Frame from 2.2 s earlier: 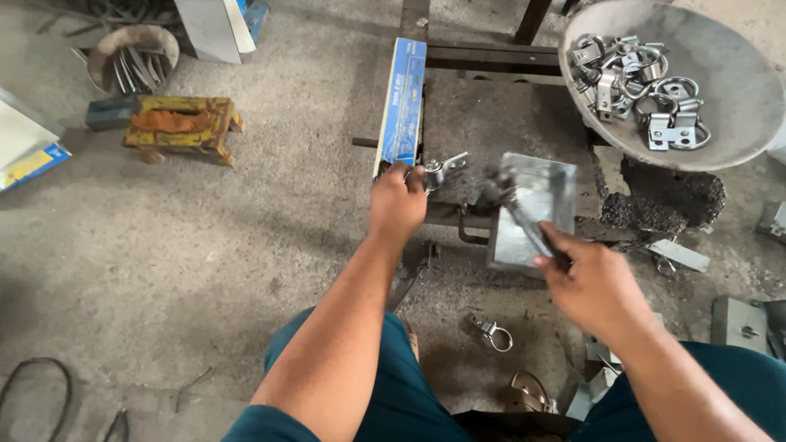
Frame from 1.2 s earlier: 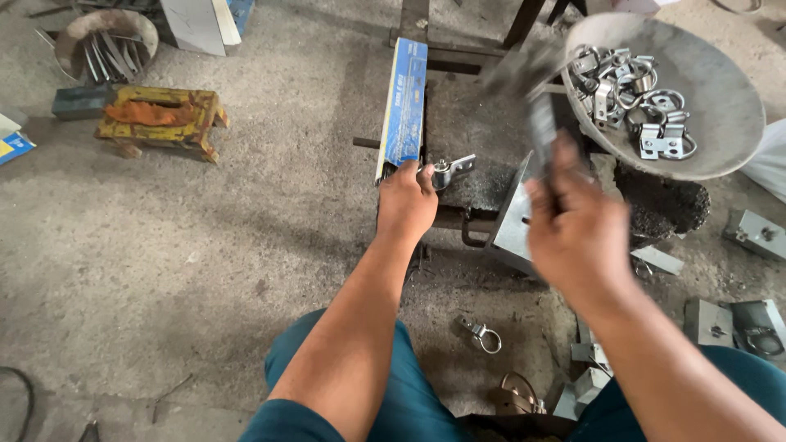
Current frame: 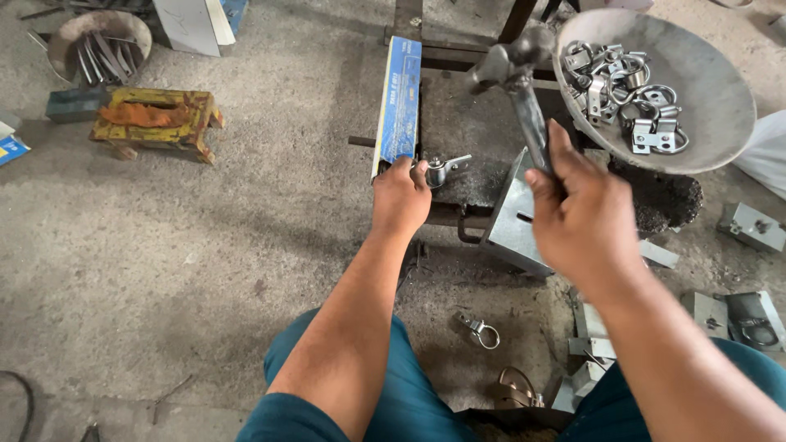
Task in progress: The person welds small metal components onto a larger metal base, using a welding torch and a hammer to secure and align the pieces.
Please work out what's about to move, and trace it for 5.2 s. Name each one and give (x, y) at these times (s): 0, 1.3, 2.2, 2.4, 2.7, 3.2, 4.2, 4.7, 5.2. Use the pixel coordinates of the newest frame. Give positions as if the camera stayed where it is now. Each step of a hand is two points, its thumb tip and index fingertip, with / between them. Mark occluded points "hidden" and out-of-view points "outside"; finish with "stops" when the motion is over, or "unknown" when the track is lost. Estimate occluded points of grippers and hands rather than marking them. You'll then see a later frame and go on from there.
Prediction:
ball-peen hammer: (533, 129) (629, 221) (601, 233) (588, 235) (579, 239) (598, 242) (601, 235) stops
steel ring with folded bracket: (436, 172) (435, 163) (454, 191) (471, 215) (470, 234) (543, 201) (539, 179) (526, 192) (524, 197)
left hand: (423, 161)/(413, 171) (424, 163)/(419, 164) (446, 146)/(444, 155) (466, 171)/(464, 180) (472, 190)/(472, 197) (553, 175)/(549, 167) (545, 164)/(540, 161) (533, 154)/(524, 151) (534, 161)/(525, 156)
right hand: (527, 183)/(538, 142) (627, 250)/(646, 212) (600, 259)/(611, 237) (588, 260)/(597, 235) (579, 264)/(581, 241) (596, 268)/(607, 247) (600, 262)/(609, 241) stops

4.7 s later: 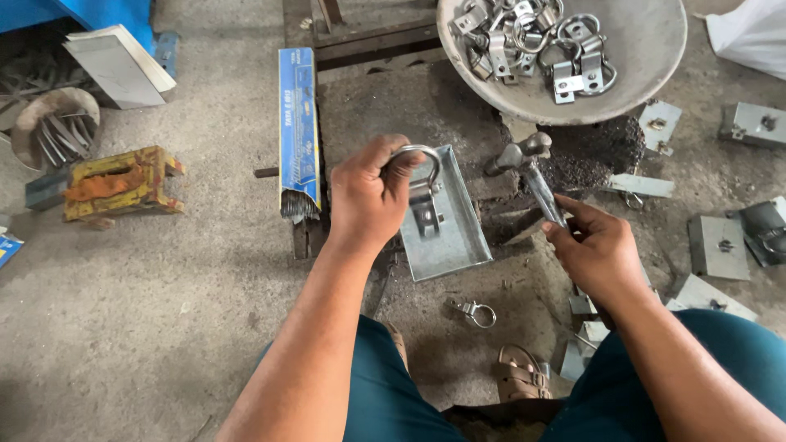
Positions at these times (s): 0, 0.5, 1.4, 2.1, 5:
ball-peen hammer: (545, 199) (543, 200) (547, 201) (583, 236) (587, 212)
slotted sheet-metal box: (443, 215) (443, 215) (443, 215) (436, 229) (400, 158)
steel ring with folded bracket: (420, 190) (428, 192) (433, 203) (427, 215) (397, 148)
left hand: (414, 150)/(407, 147) (427, 152)/(418, 148) (437, 166)/(424, 159) (406, 183)/(403, 174) (388, 143)/(387, 139)
right hand: (546, 229)/(554, 201) (545, 228)/(551, 201) (550, 233)/(558, 203) (553, 293)/(556, 279) unknown

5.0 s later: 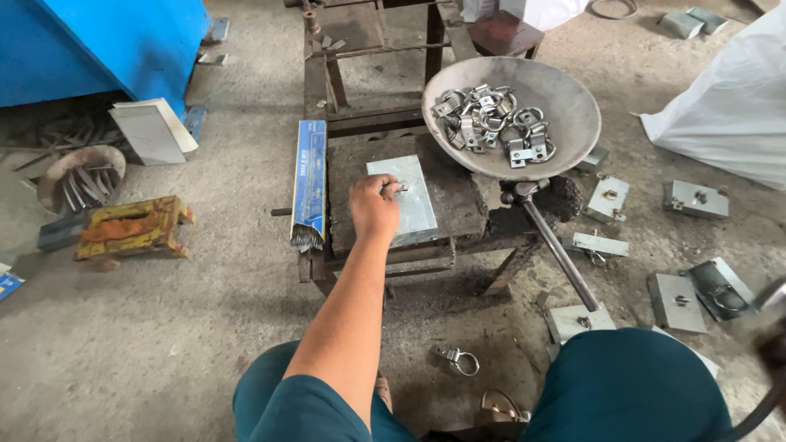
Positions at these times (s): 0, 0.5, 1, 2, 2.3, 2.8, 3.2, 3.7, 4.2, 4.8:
black welding electrode holder with rod: hidden (600, 219) (525, 220) (510, 229) (515, 226) (511, 227) (519, 223) (514, 229) stops
left hand: (394, 185)/(393, 181) (391, 182)/(393, 178) (389, 180)/(389, 178) (389, 181)/(390, 178) (385, 182)/(389, 175) (378, 185)/(386, 174) (384, 180)/(385, 175) (388, 181)/(386, 176) (390, 180)/(372, 170) (387, 181)/(370, 171)

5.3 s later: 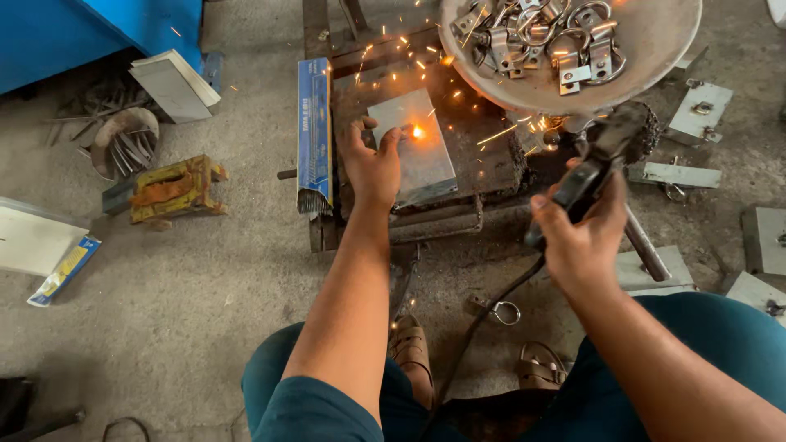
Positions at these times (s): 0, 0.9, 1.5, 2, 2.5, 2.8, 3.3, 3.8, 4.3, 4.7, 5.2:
slotted sheet-metal box: (414, 147) (405, 150) (404, 137) (417, 140) (433, 154) stops
steel ring with folded bracket: (410, 133) (404, 139) (402, 122) (417, 122) (431, 147) stops
black welding electrode holder with rod: (583, 182) (599, 175) (636, 166) (640, 171) (594, 177) (587, 183) (575, 179) (574, 183) (571, 185) (585, 160) (435, 272)
left hand: (395, 131)/(374, 126) (464, 182)/(377, 169) (370, 199)/(452, 180) (376, 190)/(431, 173) (379, 210)/(364, 133) (381, 211)/(350, 132) (351, 225)/(313, 178) (354, 224)/(316, 182) (354, 224)/(319, 183) (407, 275)/(390, 234) (415, 303)/(410, 239)
right hand: (536, 198)/(570, 170) (571, 178)/(605, 150) (614, 164)/(642, 143) (616, 171)/(640, 147) (568, 190)/(607, 145) (557, 199)/(594, 147) (547, 197)/(581, 143) (545, 203)/(574, 153) (543, 204)/(571, 152) (548, 187)/(582, 137) (434, 298)/(433, 241)

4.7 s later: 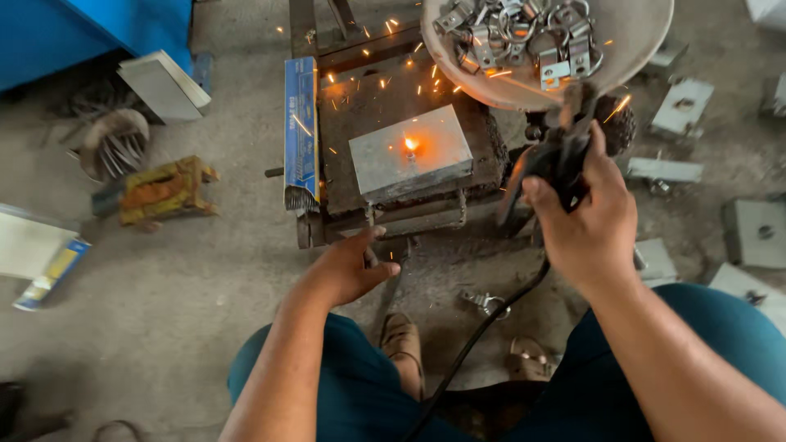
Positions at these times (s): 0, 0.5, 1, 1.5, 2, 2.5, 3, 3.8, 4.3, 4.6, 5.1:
black welding electrode holder with rod: (559, 157) (419, 263) (409, 246) (412, 243) (411, 244) (410, 244) (414, 241) (473, 215) outside outside (784, 350)
left hand: (392, 270)/(376, 231) (400, 296)/(396, 236) (398, 311)/(402, 247) (398, 311)/(402, 248) (400, 311)/(402, 243) (398, 312)/(400, 246) (399, 310)/(402, 246) (394, 293)/(397, 242) (400, 281)/(400, 239) (420, 277)/(419, 241) (594, 74)/(582, 75)
right hand: (525, 182)/(555, 136) (418, 288)/(417, 232) (410, 264)/(408, 213) (413, 263)/(407, 212) (412, 266)/(407, 212) (411, 265)/(406, 212) (412, 263)/(410, 209) (469, 235)/(487, 182) outside outside outside/(778, 329)

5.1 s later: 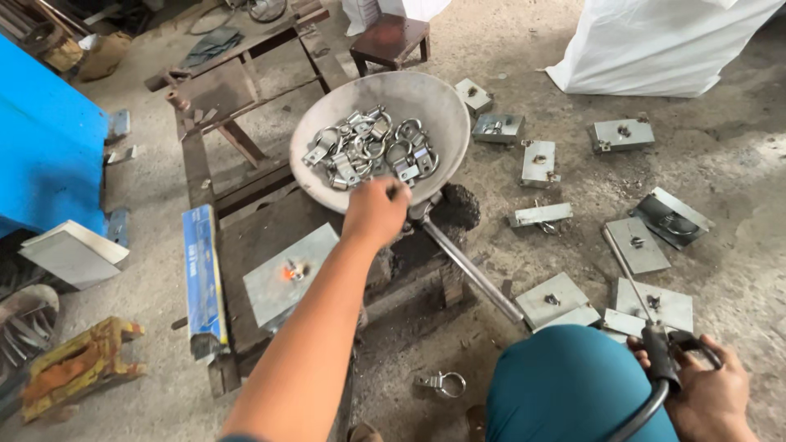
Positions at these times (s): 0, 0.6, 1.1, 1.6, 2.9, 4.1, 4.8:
black welding electrode holder with rod: (661, 356) (657, 353) (624, 253) (333, 348) (329, 365) (317, 358) outside
small flat metal tab with hole: (409, 173) (406, 172) (233, 322) (247, 327) hidden (225, 351) (210, 364)
left hand: (410, 190)/(406, 190) (396, 163)/(393, 162) (234, 329)/(241, 331) (257, 330)/(263, 340) (264, 337)/(268, 340) (267, 331)/(271, 344) (356, 352)/(363, 356)
right hand: (705, 338)/(651, 337) (685, 347)/(691, 333) (628, 239)/(618, 232) (312, 390)/(329, 303) (318, 403)/(320, 323) (299, 400)/(320, 318) outside

